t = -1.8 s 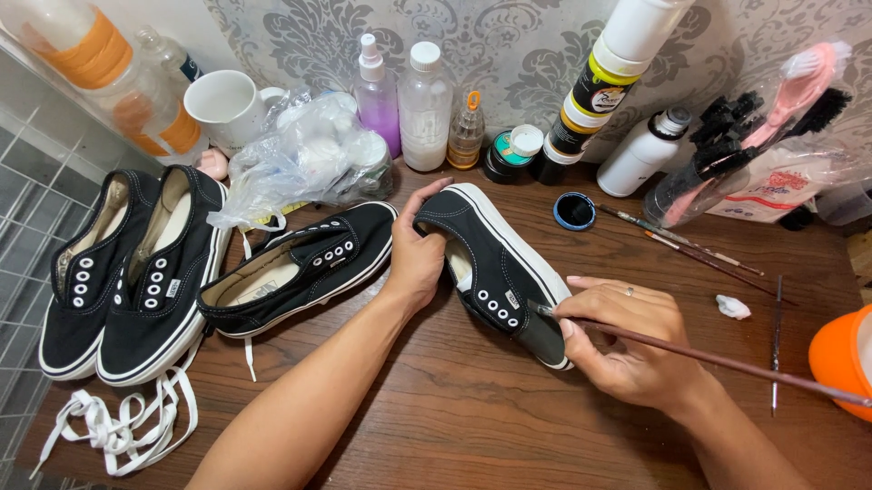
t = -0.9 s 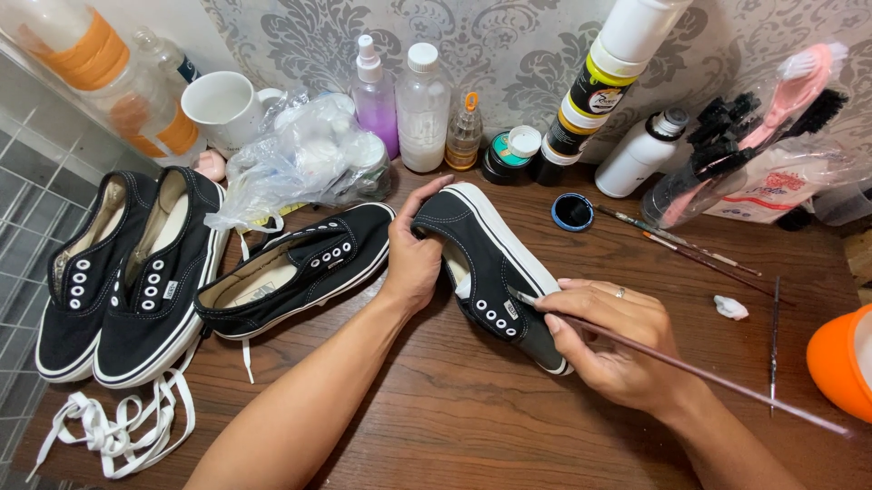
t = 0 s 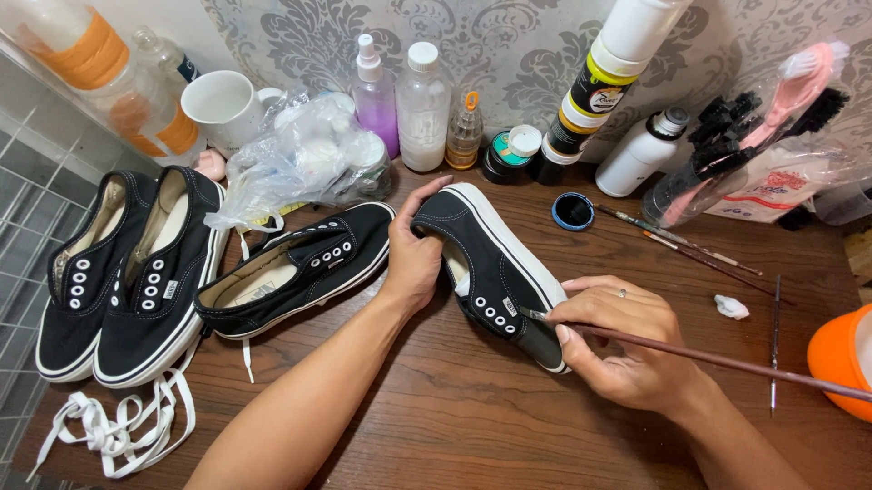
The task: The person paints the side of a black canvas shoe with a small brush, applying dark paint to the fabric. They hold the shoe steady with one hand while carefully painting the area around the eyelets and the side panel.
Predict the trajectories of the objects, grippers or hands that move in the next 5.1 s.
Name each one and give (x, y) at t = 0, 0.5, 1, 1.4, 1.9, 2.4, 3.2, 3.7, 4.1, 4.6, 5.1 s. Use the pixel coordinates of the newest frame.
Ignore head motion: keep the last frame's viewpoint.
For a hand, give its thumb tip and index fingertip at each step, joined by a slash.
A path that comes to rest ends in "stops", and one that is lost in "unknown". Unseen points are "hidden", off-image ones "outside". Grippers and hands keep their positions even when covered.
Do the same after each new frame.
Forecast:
long brown-handled paintbrush: (700, 355) (699, 367) (688, 391) (666, 397) (677, 386) (687, 381) (691, 367) (703, 377) (688, 376) (695, 378) (700, 365)
left hand: (460, 223)/(448, 180) (458, 224)/(448, 181) (449, 232)/(448, 183) stops

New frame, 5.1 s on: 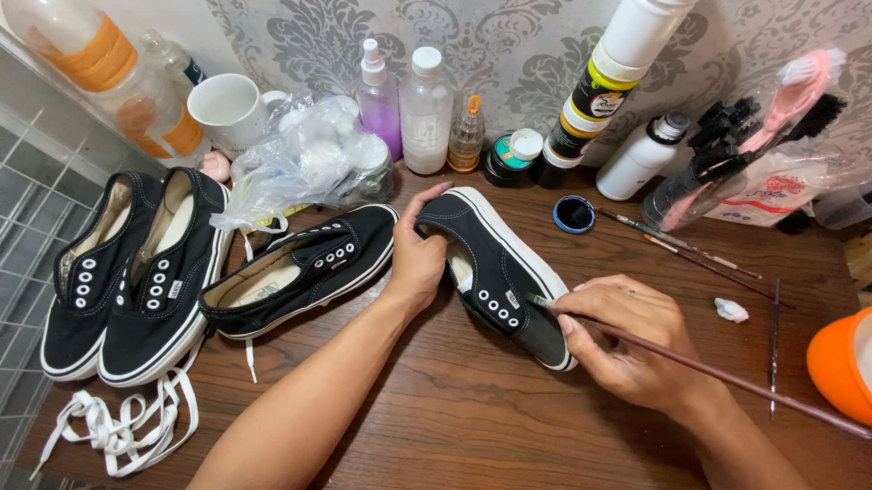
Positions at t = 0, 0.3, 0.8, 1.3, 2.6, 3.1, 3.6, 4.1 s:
black canvas shoe with faded toe: (499, 278) (498, 278) (496, 279) (495, 281) (505, 287) (510, 286) (569, 277) (519, 401)
long brown-handled paintbrush: (699, 365) (693, 362) (697, 365) (668, 386) (632, 337) (627, 382) (721, 344) (655, 312)
left hand: (448, 235)/(450, 186) (449, 236)/(451, 186) (458, 226)/(450, 184) (465, 225)/(455, 183) (468, 231)/(462, 189) (461, 235)/(457, 186) (481, 249)/(489, 199) (484, 260)/(567, 313)
right hand: (564, 318)/(553, 310) (562, 319)/(551, 311) (564, 325)/(556, 320) (553, 322)/(542, 312) (572, 300)/(577, 249) (578, 367)/(614, 302) (668, 304)/(747, 253) (562, 291)/(589, 215)

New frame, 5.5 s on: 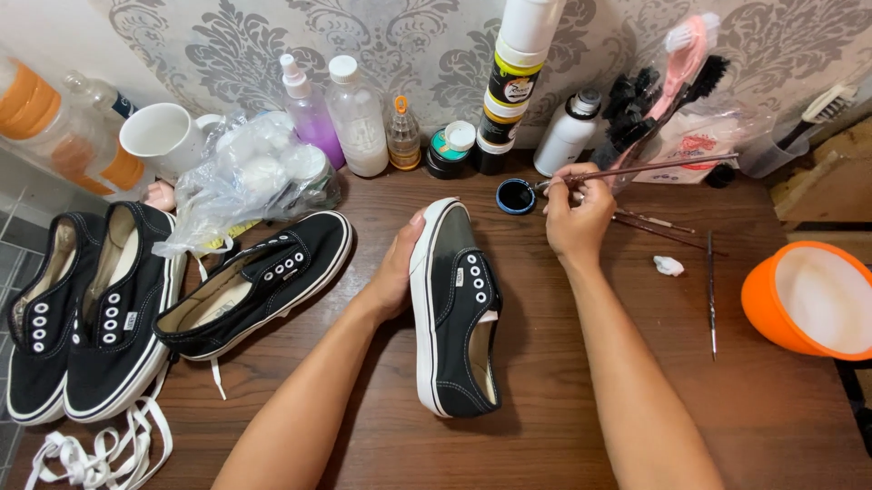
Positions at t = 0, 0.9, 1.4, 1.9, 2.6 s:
black canvas shoe with faded toe: (454, 308) (455, 288) stops
long brown-handled paintbrush: (632, 170) (615, 166) (612, 164) (610, 165) (626, 168)
left hand: (417, 214)/(447, 202) (425, 192)/(456, 182) stops
right hand: (558, 180)/(555, 178) (541, 184)/(537, 179) (540, 184)/(536, 180) (541, 184)/(535, 181) (561, 183)/(552, 183)

